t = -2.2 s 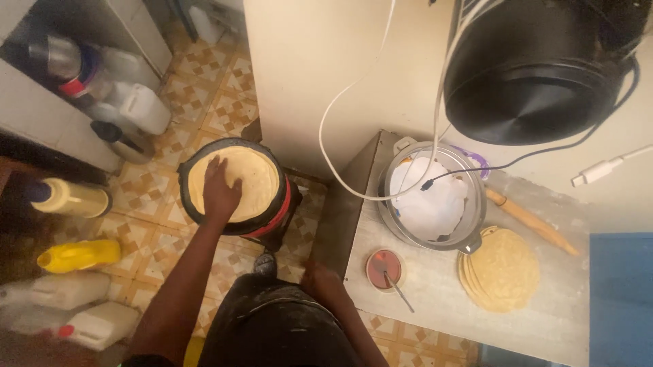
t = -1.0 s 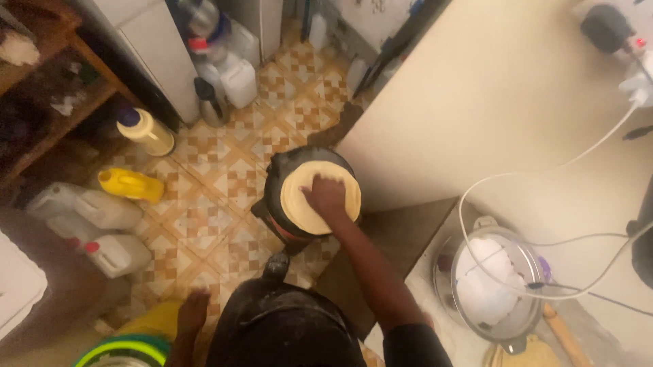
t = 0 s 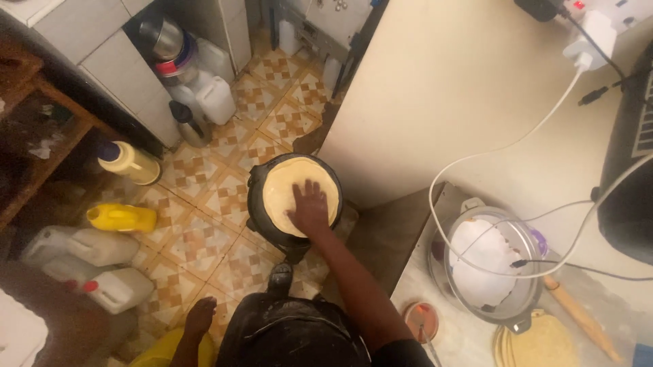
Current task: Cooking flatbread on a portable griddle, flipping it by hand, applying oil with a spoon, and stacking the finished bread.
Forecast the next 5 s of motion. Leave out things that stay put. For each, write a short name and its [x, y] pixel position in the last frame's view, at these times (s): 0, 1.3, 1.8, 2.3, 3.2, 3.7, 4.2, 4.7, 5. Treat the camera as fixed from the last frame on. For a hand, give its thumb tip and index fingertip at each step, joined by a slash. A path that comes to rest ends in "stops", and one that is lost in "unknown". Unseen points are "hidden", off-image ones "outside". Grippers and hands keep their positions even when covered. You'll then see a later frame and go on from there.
round flatbreads, lightly browned: [300, 196] [288, 204] [288, 202] [289, 194] [297, 193] [299, 199] [312, 207] [305, 206] [298, 201]
metal spoon: [428, 344] [428, 344] [428, 344] [428, 344] [432, 351] [431, 339] [436, 342] [439, 345] [357, 245]
left hand: [215, 304]/[217, 297] [218, 317]/[220, 307] [217, 316]/[221, 303] [197, 288]/[207, 286] [293, 207]/[303, 187] [287, 210]/[302, 192] [282, 220]/[286, 210] [291, 219]/[295, 206] [294, 219]/[297, 201]
right hand: [285, 209]/[298, 183] [292, 208]/[303, 195] [289, 227]/[290, 193] [283, 215]/[298, 189] outside outside outside outside [376, 270]/[375, 273]

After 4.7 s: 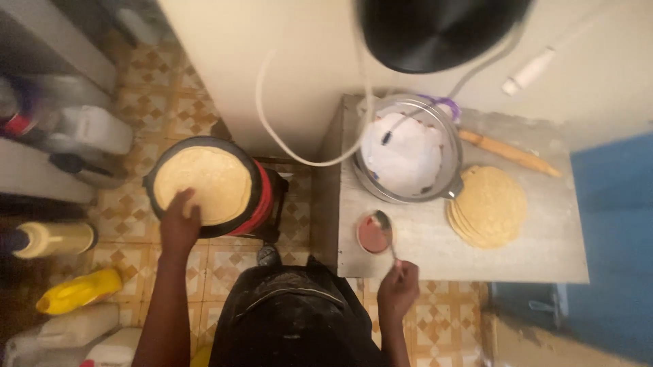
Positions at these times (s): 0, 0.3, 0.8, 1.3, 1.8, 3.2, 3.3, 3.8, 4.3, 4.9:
round flatbreads, lightly browned: [202, 186] [200, 185] [193, 196] [170, 190] [192, 176] [193, 178] [187, 177] [164, 183] [190, 173] [200, 181]
metal spoon: [391, 243] [278, 196] [255, 195] [186, 211] hidden [254, 178] [244, 174] [166, 204] [243, 168] [260, 181]
left hand: [195, 205]/[192, 190] [206, 203]/[200, 185] [202, 191]/[189, 186] [134, 208]/[164, 182] [196, 178]/[191, 173] [196, 187]/[196, 164] [190, 178]/[191, 164] [137, 219]/[165, 191] [211, 183]/[184, 171] [207, 202]/[194, 169]
right hand: [396, 263]/[394, 266] [293, 210]/[296, 213] [262, 196]/[264, 196] [198, 237]/[197, 231] [238, 194]/[243, 195] [264, 183]/[263, 186] [249, 177]/[248, 183] [186, 230]/[182, 217] [243, 178]/[252, 188] [267, 186]/[265, 187]

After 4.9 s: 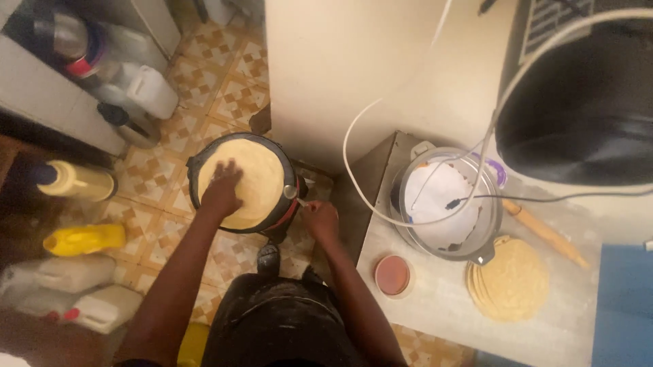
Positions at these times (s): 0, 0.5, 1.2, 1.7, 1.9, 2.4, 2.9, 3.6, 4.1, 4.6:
round flatbreads, lightly browned: [242, 183] [216, 185] [238, 182] [241, 181] [244, 182] [245, 180] [226, 179] [231, 178] [241, 178] [237, 181]
metal spoon: [300, 201] [224, 206] [272, 207] [302, 208] [301, 205] [297, 204] [248, 211] [265, 223] [276, 231] [252, 216]
left hand: [243, 205]/[240, 171] [205, 184]/[216, 171] [246, 174]/[244, 166] [246, 185]/[243, 167] [254, 212]/[247, 171] [242, 208]/[249, 173] [213, 179]/[231, 168] [231, 181]/[236, 171] [230, 206]/[248, 188] [236, 206]/[250, 194]
right hand: [306, 208]/[303, 208] [233, 242]/[232, 226] [272, 218]/[277, 217] [309, 218]/[305, 215] [307, 215]/[305, 213] [300, 211]/[295, 211] [242, 228]/[244, 225] [257, 228]/[260, 224] [288, 238]/[286, 236] [263, 222]/[257, 217]

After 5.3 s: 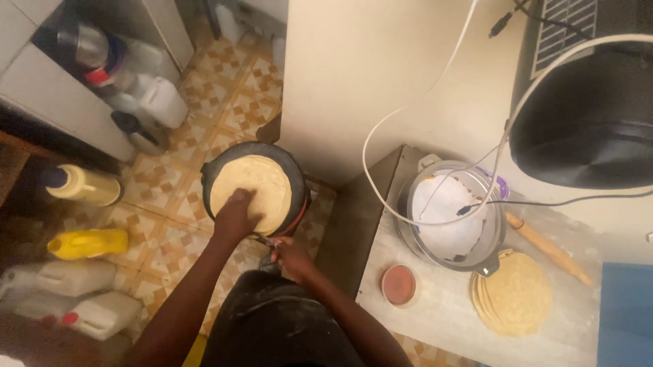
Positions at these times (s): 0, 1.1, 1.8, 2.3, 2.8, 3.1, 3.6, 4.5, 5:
round flatbreads, lightly browned: [251, 194] [252, 188] [229, 186] [248, 184] [253, 184] [258, 176] [249, 178] [238, 175] [252, 176]
metal spoon: [264, 241] [294, 206] [239, 213] [271, 206] [305, 207] [301, 212] [283, 208] [243, 200] [278, 206]
left hand: [260, 216]/[255, 197] [251, 185]/[251, 176] [198, 196]/[223, 180] [251, 175]/[250, 179] [278, 203]/[262, 174] [254, 204]/[270, 187] [256, 178]/[261, 173] [231, 175]/[242, 168] [243, 169]/[242, 171]
right hand: [278, 246]/[273, 241] [301, 211]/[299, 210] [239, 245]/[242, 237] [275, 217]/[277, 218] [314, 217]/[309, 216] [312, 218]/[307, 218] [283, 211]/[276, 219] [244, 236]/[245, 218] [294, 216]/[296, 216]

